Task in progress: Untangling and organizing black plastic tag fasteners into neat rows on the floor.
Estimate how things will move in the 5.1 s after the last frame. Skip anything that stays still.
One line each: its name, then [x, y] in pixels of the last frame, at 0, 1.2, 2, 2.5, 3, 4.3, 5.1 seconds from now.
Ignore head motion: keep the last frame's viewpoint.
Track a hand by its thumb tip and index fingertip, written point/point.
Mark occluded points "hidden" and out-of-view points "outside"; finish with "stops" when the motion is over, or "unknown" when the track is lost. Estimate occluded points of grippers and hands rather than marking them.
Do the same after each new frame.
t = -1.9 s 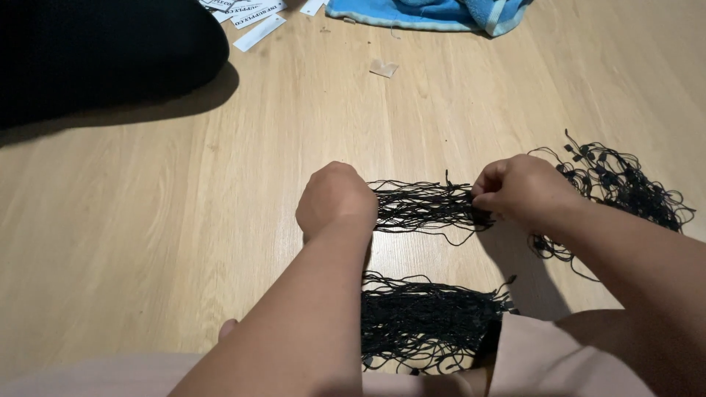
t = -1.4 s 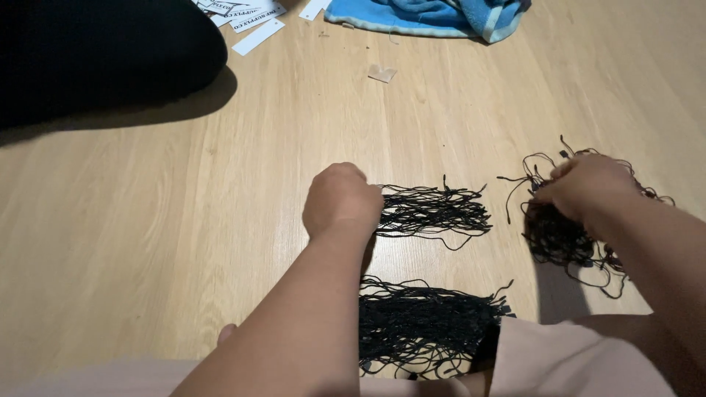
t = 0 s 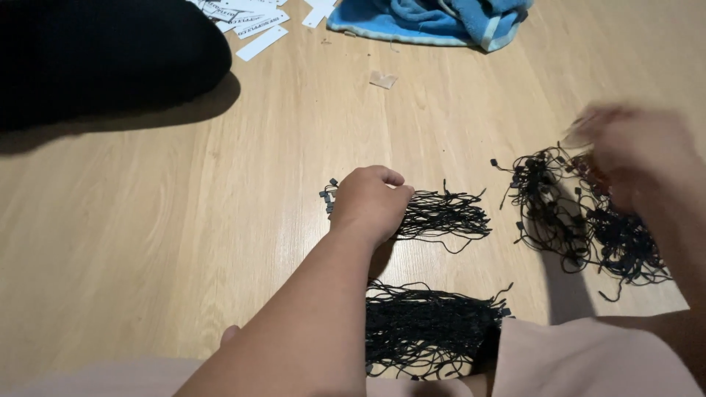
tangled pile of black tag fasteners: [585, 221] [573, 225] [558, 230] [558, 230] [570, 224] [584, 233] [584, 233]
black tag fastener: hidden [470, 169] [452, 156] [450, 174] [429, 159] [418, 156] [437, 179]
left hand: [402, 195]/[400, 192] [411, 182]/[412, 191] [462, 187]/[444, 162] [438, 183]/[435, 194] [426, 152]/[429, 155] [419, 140]/[420, 146] [430, 187]/[434, 196]
right hand: [614, 163]/[582, 131] [531, 161]/[530, 158] [463, 154]/[449, 148] [509, 174]/[498, 154] [572, 179]/[577, 198] [499, 226]/[495, 200] [448, 201]/[418, 173]

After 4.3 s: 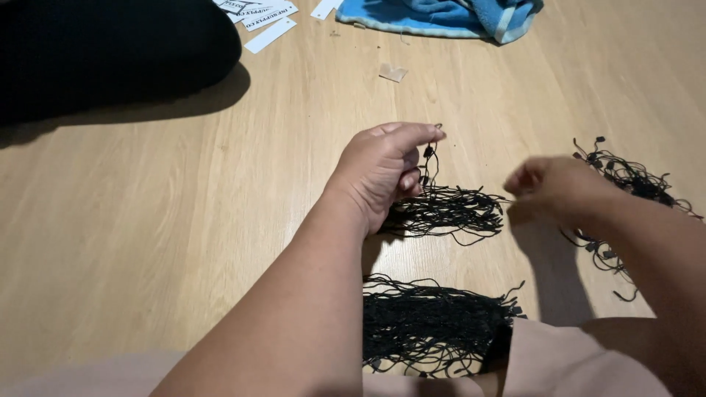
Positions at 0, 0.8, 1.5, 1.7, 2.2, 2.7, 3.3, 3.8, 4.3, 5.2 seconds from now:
black tag fastener: [434, 149] [455, 172] [474, 138] [460, 150] [437, 147] [312, 179] [311, 190] stops
black tag fastener: hidden hidden [491, 148] [497, 155] [488, 162] [467, 169] [443, 163] [441, 164] [434, 179] [423, 187]
left hand: [434, 132]/[434, 139] [444, 182]/[447, 190] [409, 162]/[408, 183] [388, 158]/[378, 181] [366, 135]/[363, 157] [322, 174]/[326, 181] [384, 170]/[383, 190] [367, 173]/[375, 185] [345, 190]/[346, 199] [410, 189]/[412, 193]
right hand: [515, 222]/[510, 196] [462, 196]/[431, 167] [535, 115]/[533, 126] [529, 134]/[531, 145] [516, 147]/[521, 160] [475, 159]/[472, 167] [499, 158]/[502, 170] [513, 158]/[508, 171] [510, 169]/[501, 179] [442, 193]/[439, 187]

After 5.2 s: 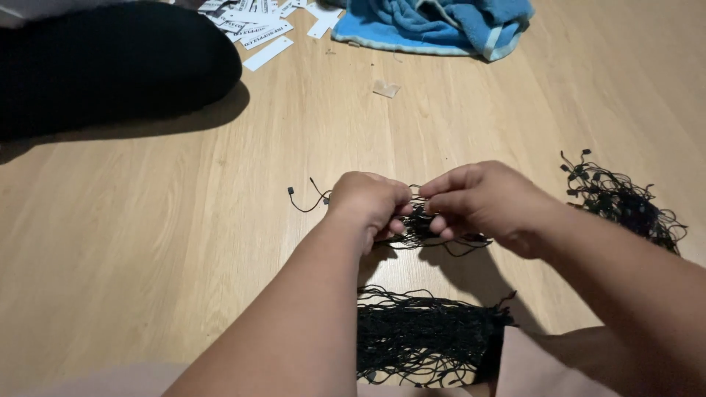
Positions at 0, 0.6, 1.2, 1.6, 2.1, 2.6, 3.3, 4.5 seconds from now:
black tag fastener: [306, 204] [306, 204] [306, 204] [306, 204] [306, 204] [306, 204] [297, 199] [404, 164]
black tag fastener: [415, 196] [426, 200] [427, 211] [423, 193] [429, 173] [425, 200] hidden hidden
left hand: [403, 199]/[404, 203] [417, 195]/[421, 203] [417, 209]/[419, 216] [414, 193]/[420, 197] [370, 189]/[377, 181] [347, 201]/[353, 208] [345, 194]/[360, 203] [408, 152]/[402, 135]
right hand: [433, 202]/[430, 197] [438, 202]/[427, 168] [427, 230]/[407, 151] [423, 217]/[411, 198] [484, 176]/[484, 184] [492, 207]/[491, 217] [460, 195]/[457, 185] [416, 196]/[407, 162]

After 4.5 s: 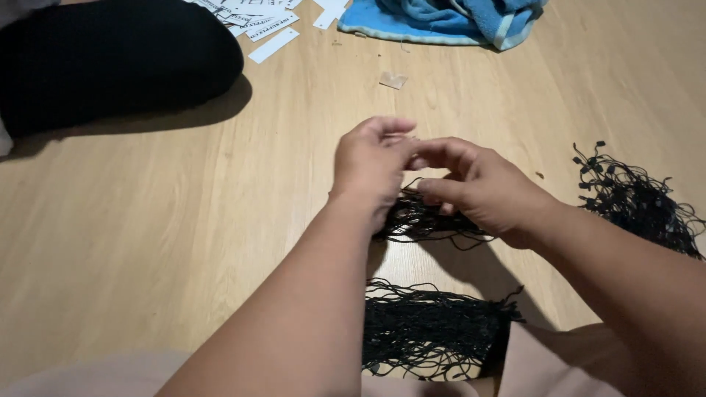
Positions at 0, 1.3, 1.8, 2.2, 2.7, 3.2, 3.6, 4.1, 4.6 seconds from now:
black tag fastener: [408, 160] [415, 196] hidden hidden hidden hidden hidden hidden hidden
black tag fastener: hidden hidden [431, 182] [426, 188] [439, 187] [478, 179] [531, 152] [439, 143] [419, 191]
left hand: [413, 146]/[406, 129] [341, 210]/[338, 212] [389, 215]/[362, 187] [396, 221]/[375, 183] [431, 240]/[374, 181] [426, 241]/[375, 187] [425, 238]/[374, 185] [407, 163]/[407, 173] [337, 190]/[355, 210]
right hand: [421, 191]/[412, 156] [483, 208]/[478, 199] [489, 203]/[449, 181] [465, 198]/[451, 181] [473, 175]/[476, 166] [519, 170]/[520, 184] [584, 117]/[585, 121] [481, 131]/[478, 136] [476, 195]/[479, 196]

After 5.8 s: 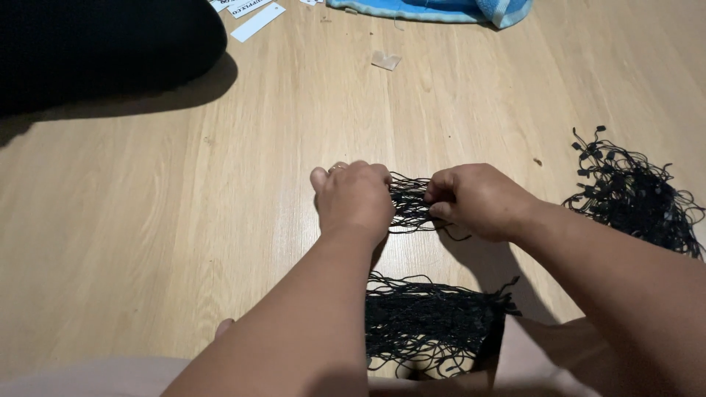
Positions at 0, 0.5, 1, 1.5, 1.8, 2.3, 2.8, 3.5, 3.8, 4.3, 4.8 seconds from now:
black tag fastener: hidden hidden hidden hidden hidden hidden hidden [401, 174] [402, 179] [435, 172] [561, 141]
left hand: [371, 186]/[382, 199] [385, 195]/[390, 203] [387, 197]/[392, 205] [395, 190]/[391, 199] [382, 193]/[392, 207] [385, 198]/[394, 198] [389, 185]/[391, 197] [388, 177]/[393, 179] [391, 187]/[401, 191] [400, 214]/[355, 179] [398, 214]/[357, 172]
right hand: [437, 213]/[430, 210] [442, 203]/[434, 199] [444, 204]/[432, 198] [445, 203]/[433, 196] [445, 204]/[434, 198] [444, 205]/[435, 202] [443, 205]/[436, 203] [412, 195]/[408, 167] [405, 192]/[398, 187] [461, 167]/[455, 168] [624, 117]/[611, 118]

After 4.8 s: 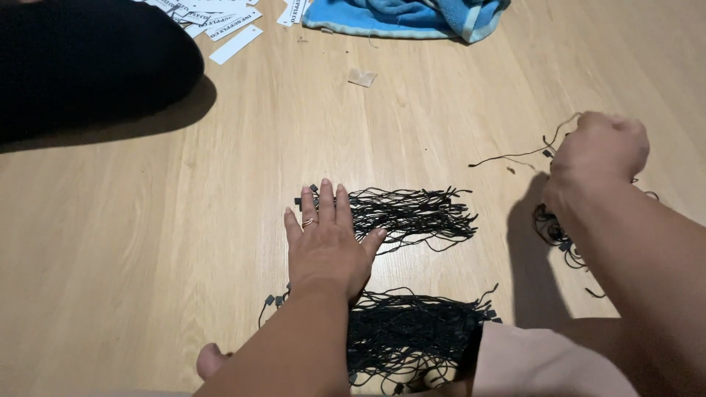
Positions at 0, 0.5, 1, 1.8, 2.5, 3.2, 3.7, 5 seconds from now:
black tag fastener: [529, 151] [416, 170] [401, 201] [400, 233] [398, 269] [395, 247] hidden hidden
left hand: [378, 228]/[337, 188] [423, 180]/[416, 170] [397, 196]/[397, 205] [327, 220]/[327, 229] [334, 257]/[340, 268] [322, 312]/[316, 284] [369, 294]/[346, 282] [468, 275]/[452, 287]
right hand: [585, 127]/[574, 128] [423, 181]/[419, 174] [411, 208]/[404, 201] [474, 224]/[473, 222] [472, 255]/[463, 250] [438, 335]/[451, 302] [574, 214]/[580, 220] [450, 241]/[450, 245]

